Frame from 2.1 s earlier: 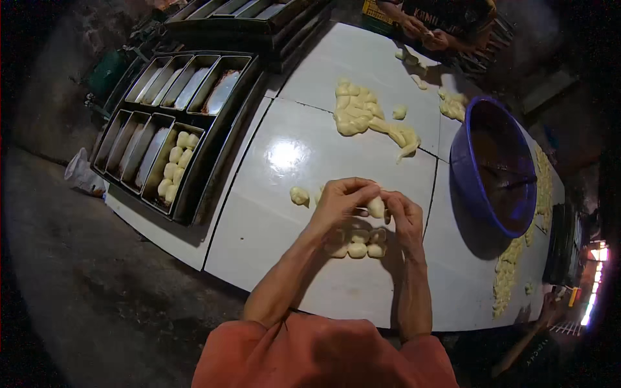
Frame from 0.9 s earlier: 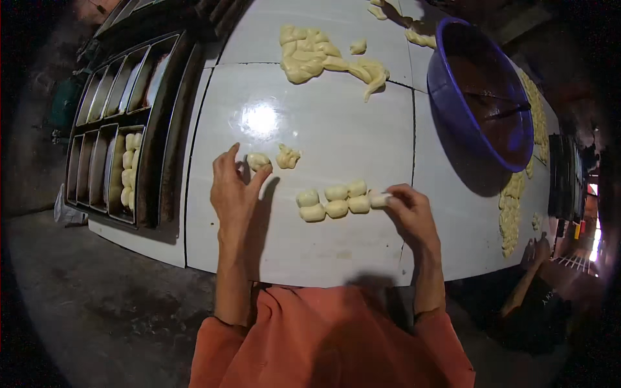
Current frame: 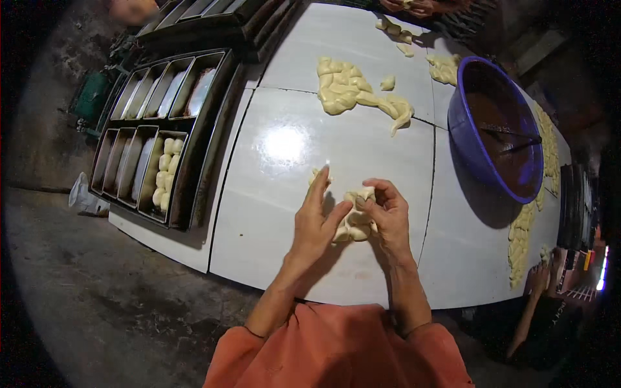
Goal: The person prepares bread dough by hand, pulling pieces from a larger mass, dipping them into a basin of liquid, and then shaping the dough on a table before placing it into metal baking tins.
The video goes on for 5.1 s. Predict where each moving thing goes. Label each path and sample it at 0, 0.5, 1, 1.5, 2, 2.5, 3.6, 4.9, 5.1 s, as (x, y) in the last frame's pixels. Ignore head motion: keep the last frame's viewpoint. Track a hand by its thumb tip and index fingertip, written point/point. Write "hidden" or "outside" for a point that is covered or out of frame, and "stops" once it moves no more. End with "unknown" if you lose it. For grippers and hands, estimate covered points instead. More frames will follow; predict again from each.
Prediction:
cluster of filled dough balls: (351, 231) (351, 231) (351, 231) (351, 231) (351, 231) (351, 231) (362, 223) (233, 198) (131, 173)
small dough piece: (360, 199) (461, 164) (478, 138) (421, 158) (370, 160) (381, 167) (393, 220) hidden hidden
left hand: (347, 202)/(331, 179) (417, 218)/(405, 173) (388, 212)/(388, 200) (405, 151)/(414, 154) (369, 153)/(368, 146) (371, 165)/(374, 159) (383, 235)/(390, 203) (248, 211)/(242, 186) (151, 179)/(140, 162)
right hand: (361, 199)/(362, 185) (478, 151)/(478, 146) (470, 146)/(469, 149) (435, 145)/(427, 134) (368, 164)/(368, 159) (371, 178)/(377, 164) (395, 235)/(395, 211) (268, 206)/(267, 179) (152, 169)/(147, 149)

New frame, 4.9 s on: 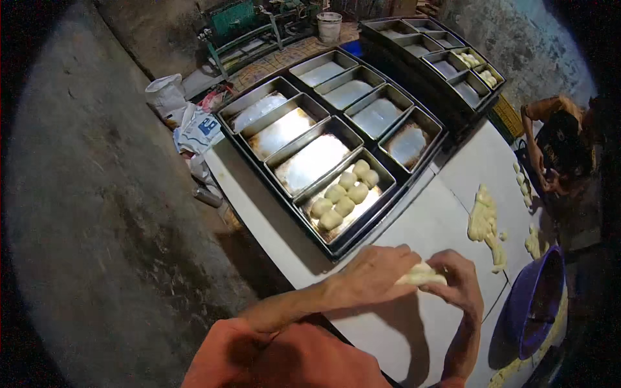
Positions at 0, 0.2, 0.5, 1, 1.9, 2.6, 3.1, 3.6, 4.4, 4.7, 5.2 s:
cluster of filled dough balls: (415, 275) (339, 181) (317, 172) (309, 171) (306, 174) (311, 158) stops
strip of dough: (498, 256) (498, 256) (498, 256) (498, 256) (498, 256) (498, 256) (498, 256) (503, 271) (408, 285) (413, 284) (399, 282)
left hand: (413, 288)/(414, 264) (343, 196)/(334, 164) (317, 185)/(304, 166) (297, 193)/(303, 143) (298, 194)/(298, 143) (292, 183)/(293, 137) (291, 168)/(281, 131) (437, 294)/(449, 262) (398, 293)/(393, 277) (401, 293)/(414, 265) (405, 295)/(418, 277)
right hand: (421, 289)/(430, 268) (353, 188)/(353, 161) (325, 174)/(318, 154) (326, 173)/(323, 160) (313, 182)/(308, 158) (422, 211)/(427, 204) (503, 263)/(505, 263) (507, 272)/(510, 274) (423, 295)/(424, 283) (414, 290)/(416, 284) (458, 313)/(461, 309)

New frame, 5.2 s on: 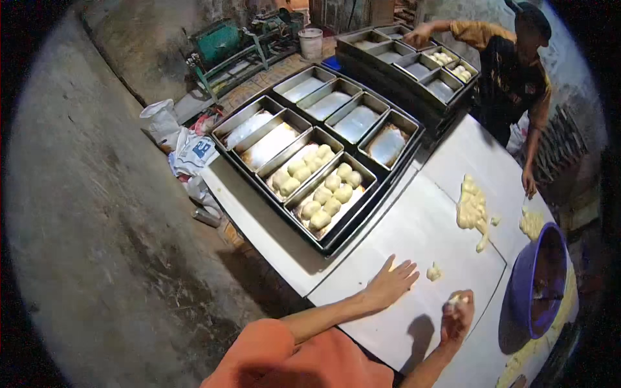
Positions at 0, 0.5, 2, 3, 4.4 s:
strip of dough: (397, 276) (383, 275) (383, 275) (383, 275) (396, 273)
filled dough ball: (456, 304) (438, 293) (533, 293) (432, 278) hidden
left hand: (406, 290)/(416, 271) (434, 293)/(434, 286) (460, 315)/(458, 307) (440, 261)/(438, 264) (391, 279)/(396, 258)
right hand: (459, 299)/(462, 296) (445, 291)/(449, 290) (546, 284)/(543, 283) (438, 279)/(438, 270) (402, 284)/(411, 266)

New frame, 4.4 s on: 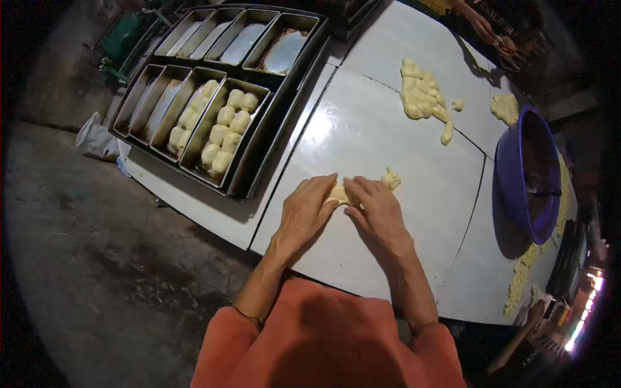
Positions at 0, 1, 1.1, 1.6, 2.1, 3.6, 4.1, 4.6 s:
filled dough ball: hidden hidden hidden hidden (349, 192) (438, 199) (531, 188) (525, 189)
left hand: (336, 202)/(333, 175) (331, 208)/(315, 178) (328, 211)/(314, 193) (325, 203)/(325, 199) (343, 207)/(339, 178) (446, 211)/(437, 161) (438, 226)/(441, 203) (422, 220)/(422, 205)
right hand: (352, 204)/(355, 181) (420, 184)/(425, 175) (406, 186)/(413, 174) (347, 194)/(345, 180) (344, 199)/(344, 190) (432, 203)/(440, 190) (541, 186)/(540, 182) (526, 182)/(523, 183)

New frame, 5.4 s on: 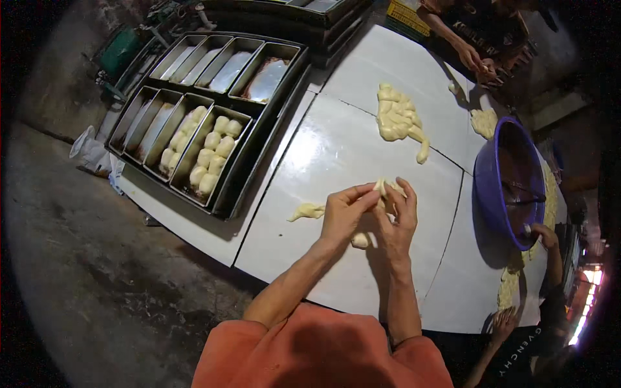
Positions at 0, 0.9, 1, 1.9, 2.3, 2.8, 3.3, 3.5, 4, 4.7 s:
strip of dough: (307, 211) (307, 211) (307, 211) (307, 211) (307, 211) (312, 209) (339, 207) (348, 217) (371, 199) hidden
filled dough ball: (386, 190) (378, 210) (378, 217) (365, 219) (358, 234) stops
ragged dough piece: (368, 197) (368, 197) (368, 197) (368, 197) (368, 197) (368, 197) (368, 197) (368, 197) (391, 210) (360, 207)
left hand: (376, 194)/(378, 189) (377, 205)/(386, 200) (380, 215)/(386, 207) (368, 233)/(358, 193) (358, 250)/(357, 227) (312, 222)/(305, 198) (327, 204)/(332, 204) (336, 202)/(344, 206) (375, 206)/(365, 193) (354, 209)/(354, 199)
right hand: (376, 205)/(385, 188) (386, 202)/(389, 201) (386, 201)/(389, 213) (377, 222)/(372, 222) (368, 230)/(363, 232) (361, 202)/(365, 192) (335, 214)/(338, 200) (348, 216)/(352, 203) (398, 202)/(394, 203) (370, 202)/(366, 200)

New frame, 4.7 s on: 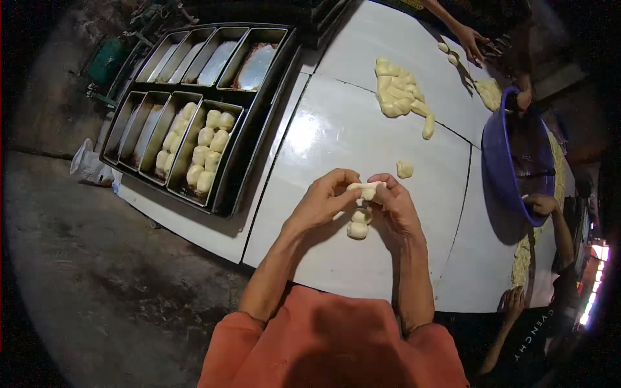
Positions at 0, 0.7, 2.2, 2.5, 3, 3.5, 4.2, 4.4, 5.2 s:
ragged dough piece: (366, 190) (370, 188) (429, 198) (523, 173) (506, 173) (489, 173) (397, 169) (393, 180) (389, 194)
left hand: (360, 193)/(359, 182) (356, 194)/(358, 185) (440, 219)/(421, 165) (407, 210)/(405, 180) (381, 208)/(380, 192) (438, 191)/(436, 187) (394, 171)/(392, 164) (390, 158)/(392, 158) (392, 188)/(398, 183)
right hand: (376, 185)/(372, 183) (365, 189)/(366, 184) (446, 189)/(437, 178) (534, 176)/(532, 168) (492, 178)/(492, 175) (502, 163)/(495, 158) (396, 173)/(398, 164) (395, 175)/(390, 175) (393, 186)/(403, 182)

